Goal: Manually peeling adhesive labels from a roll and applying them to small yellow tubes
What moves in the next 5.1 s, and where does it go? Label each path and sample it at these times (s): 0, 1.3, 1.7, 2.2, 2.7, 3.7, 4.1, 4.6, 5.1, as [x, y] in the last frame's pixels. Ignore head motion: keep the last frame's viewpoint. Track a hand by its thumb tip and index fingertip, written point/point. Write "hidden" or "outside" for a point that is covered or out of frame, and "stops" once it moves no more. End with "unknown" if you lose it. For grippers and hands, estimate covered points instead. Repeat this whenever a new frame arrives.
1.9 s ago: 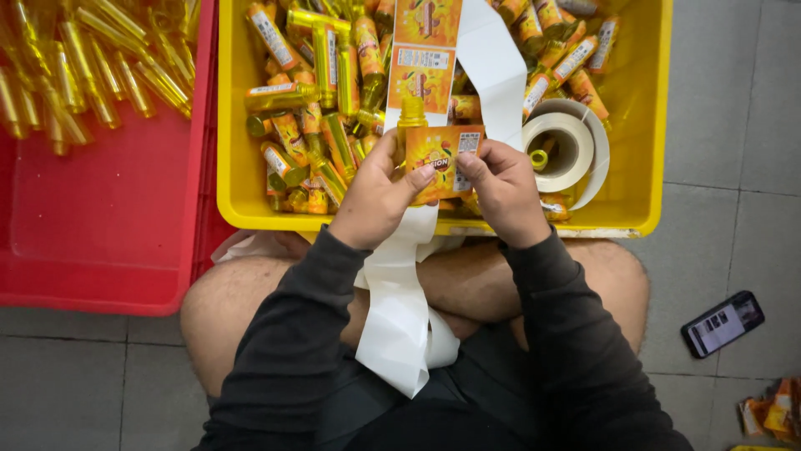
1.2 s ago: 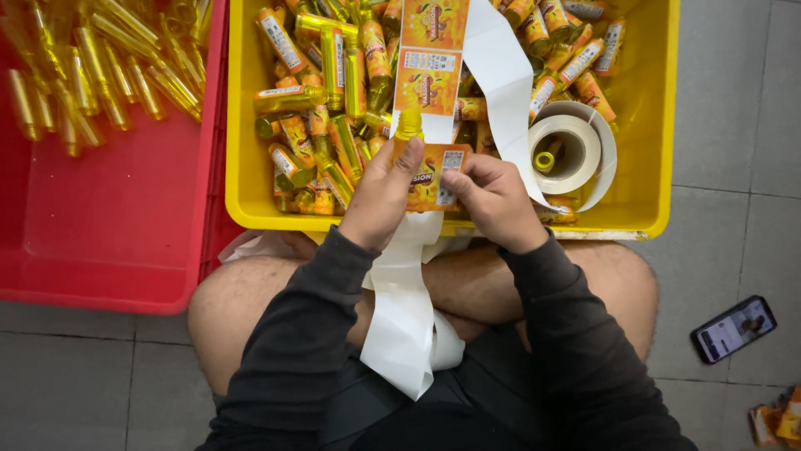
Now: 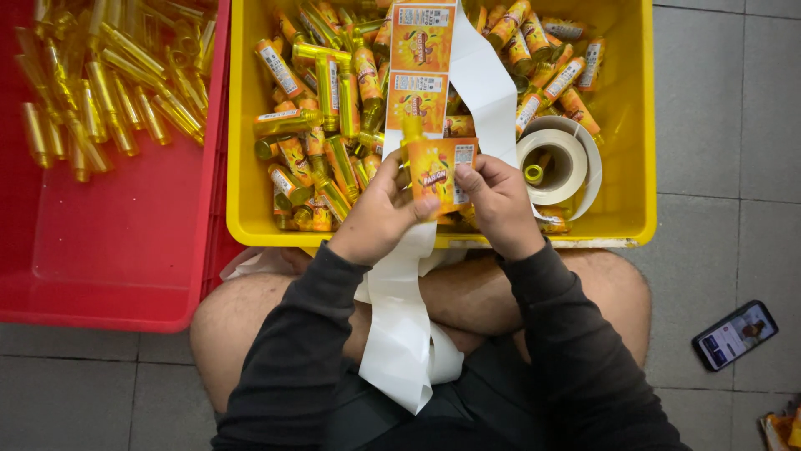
orange printed label: [443, 175] [444, 153] [437, 154] [440, 151] [444, 154] [440, 157] stops
left hand: [435, 202]/[425, 148] [426, 171]/[409, 135] [423, 167]/[397, 145] [428, 171]/[401, 147] [420, 166]/[400, 145] [433, 173]/[401, 150] stops
right hand: [460, 162]/[460, 184] [469, 164]/[460, 136] [448, 172]/[453, 140] [455, 170]/[464, 129] [469, 161]/[468, 123] [452, 170]/[463, 134] [451, 172]/[465, 140] [452, 172]/[466, 141] [455, 169]/[467, 133]

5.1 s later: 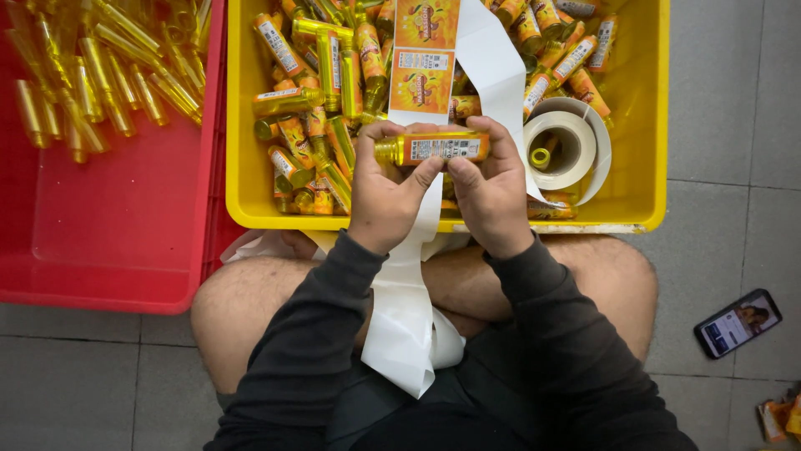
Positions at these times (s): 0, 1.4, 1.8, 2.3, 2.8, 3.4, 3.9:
small yellow plastic tube: [432, 149] [431, 154] [405, 138] [280, 147] stops
orange printed label: [444, 149] [443, 154] [419, 138] [275, 145] stops
orange printed label: [422, 80] [422, 80] [422, 80] [422, 80] [431, 121] [403, 122] [395, 126]
orange printed label: [427, 21] [427, 21] [427, 21] [427, 21] [424, 50] [391, 55] [387, 62]
white label backing strip: [403, 257] [403, 257] [403, 257] [397, 232] [415, 248] [415, 260] [414, 257]
left hand: [438, 162]/[400, 137] [422, 152]/[403, 145] [372, 127]/[368, 127] [375, 133]/[346, 111] [411, 175]/[397, 122] [426, 199]/[449, 154] [424, 204]/[444, 152]
right hand: [458, 159]/[471, 121] [471, 152]/[472, 120] [496, 136]/[474, 115] [428, 176]/[441, 140] [436, 168]/[462, 134] [441, 190]/[440, 179] [446, 186]/[444, 186]

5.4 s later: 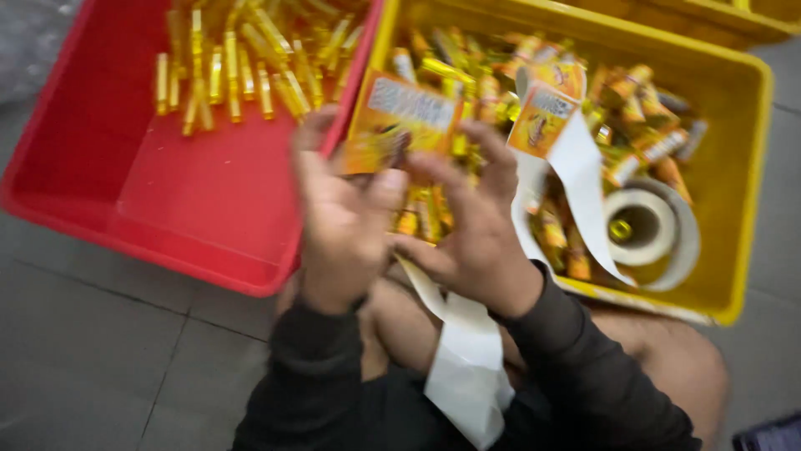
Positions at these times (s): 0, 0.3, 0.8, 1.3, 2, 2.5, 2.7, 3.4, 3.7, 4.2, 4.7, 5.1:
small yellow plastic tube: hidden hidden hidden [340, 116] [530, 196] [526, 193] [536, 191] [535, 191] [539, 192] [552, 197] [544, 194] [529, 198]
orange printed label: [400, 125] [328, 135] [466, 157] [583, 200] [592, 211] [600, 204] [595, 204] [584, 207] [585, 207] [592, 209] [584, 210] [572, 209]
left hand: [404, 195]/[353, 115] [299, 154]/[283, 95] [317, 112]/[296, 99] [352, 147]/[337, 117] [535, 198]/[522, 174] [515, 188]/[522, 174] [534, 186]/[544, 169] [529, 187]/[547, 173] [531, 188]/[550, 175] [555, 198]/[565, 184] [551, 181]/[561, 187] [546, 207]/[544, 187]
right hand: [395, 226]/[426, 151] [376, 138]/[378, 148] [504, 176]/[499, 167] [593, 220]/[593, 207] [567, 217]/[581, 205] [572, 206]/[585, 200] [566, 207]/[582, 199] [560, 212]/[575, 202] [561, 212]/[576, 201] [598, 201]/[576, 207] [585, 198]/[567, 209] [581, 201]/[562, 209]

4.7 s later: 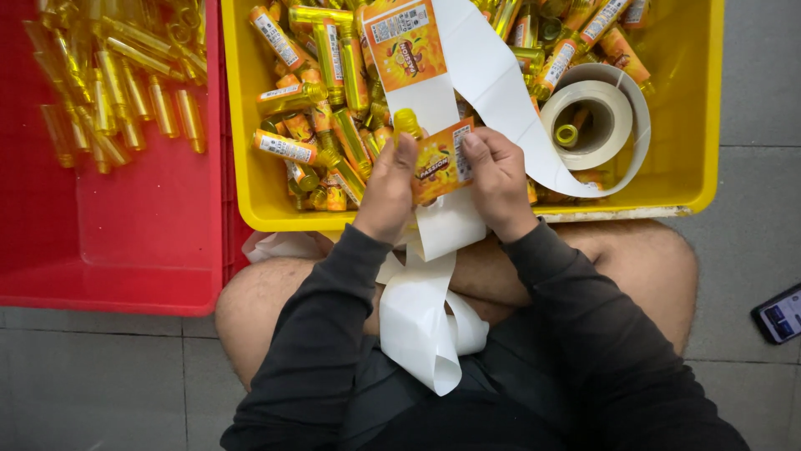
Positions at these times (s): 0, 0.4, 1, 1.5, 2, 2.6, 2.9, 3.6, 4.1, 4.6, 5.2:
small yellow plastic tube: [409, 150] [408, 155] [413, 149] [416, 144] [409, 148] [407, 150] [405, 150] [415, 147] [401, 138] [390, 149] [399, 137]
orange printed label: [441, 162] [432, 163] [435, 159] [439, 155] [428, 158] [424, 163] [423, 161] [429, 159] [413, 142] [410, 159] [413, 136]
left hand: [407, 135]/[432, 133] [426, 160]/[425, 135] [438, 188]/[426, 143] [437, 185]/[416, 122] [434, 177]/[424, 142] [424, 153]/[427, 144] [427, 182]/[418, 141] [431, 192]/[413, 124] [420, 166]/[410, 123] [393, 121]/[400, 118] [426, 158]/[406, 136]
right hand: [474, 134]/[461, 151] [465, 140]/[450, 155] [466, 139]/[452, 150] [469, 133]/[453, 149] [452, 143]/[441, 161] [448, 147]/[439, 165] [449, 145]/[439, 163] [452, 144]/[439, 164] [426, 164]/[426, 150] [416, 186]/[418, 164] [430, 158]/[441, 130]

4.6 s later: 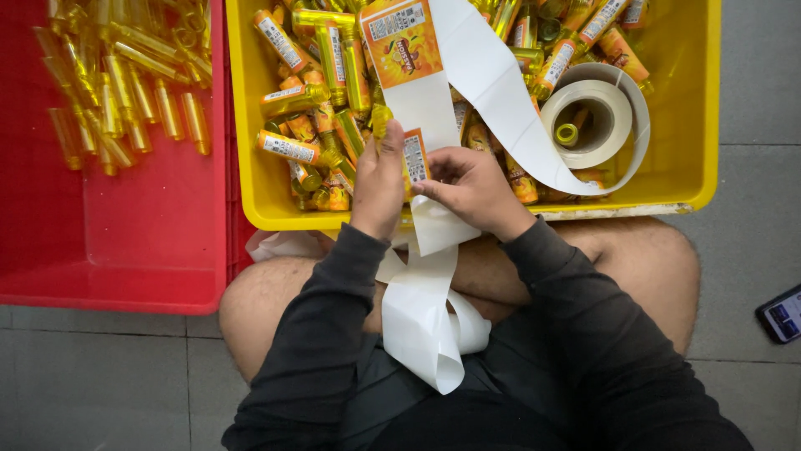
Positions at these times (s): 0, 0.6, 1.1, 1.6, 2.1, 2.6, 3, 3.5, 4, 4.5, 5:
small yellow plastic tube: [392, 150] [402, 140] [404, 138] [421, 140] [414, 139] [431, 143] [431, 150] [428, 151] [429, 149] [431, 147] [424, 150]
orange printed label: [412, 160] [415, 138] [421, 135] [436, 136] [424, 135] [441, 144] [442, 149] stops
left hand: [395, 122]/[402, 121] [428, 159]/[408, 138] [428, 151]/[407, 130] [418, 141]/[412, 119] [409, 140]/[406, 115] [418, 140]/[414, 120] [434, 154]/[413, 129] [432, 153]/[407, 130] [432, 153]/[410, 127] [425, 146]/[410, 127] [418, 143]/[406, 131]
right hand: [418, 188]/[420, 166] [431, 160]/[442, 132] [439, 158]/[437, 135] [459, 141]/[455, 106] [477, 132]/[462, 106] [460, 145]/[456, 108] [447, 154]/[448, 123] [440, 156]/[446, 126] [444, 155]/[451, 127] [462, 142]/[454, 111] [453, 143]/[443, 119]

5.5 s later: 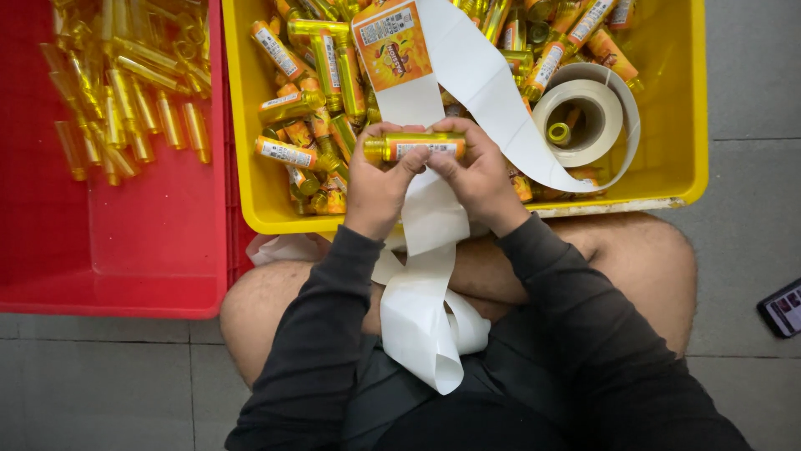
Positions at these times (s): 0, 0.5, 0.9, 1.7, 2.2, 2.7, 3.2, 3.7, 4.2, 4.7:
small yellow plastic tube: [414, 148] [414, 146] [337, 139] stops
orange printed label: [425, 149] [425, 149] [337, 139] stops
small yellow plastic tube: [196, 132] [196, 132] [196, 132] [196, 132] [196, 132] [196, 132] [196, 132] [196, 132] [197, 136] [399, 174]
orange printed label: [393, 46] [393, 46] [393, 46] [440, 108] [429, 134] [593, 71] [144, 183] [17, 86] [208, 146] [492, 155]
white label backing strip: [434, 236] [434, 236] [437, 222] [437, 242] [418, 243] [412, 211] [424, 229] stops
left hand: [426, 150]/[401, 131] [423, 148]/[393, 126] [356, 129]/[299, 103] [445, 180]/[449, 152] [443, 188]/[459, 179] [393, 172]/[379, 119] [275, 212]/[258, 167] [142, 139]/[139, 116] [193, 137]/[183, 130] [379, 167]/[380, 134]
right hand: [428, 158]/[434, 129] [424, 164]/[438, 117] [434, 149]/[461, 108] [442, 155]/[448, 133] [456, 175]/[456, 169] [646, 78]/[623, 78] [276, 249]/[255, 168] [124, 101]/[127, 95] [320, 189]/[331, 174] [491, 162]/[488, 143]

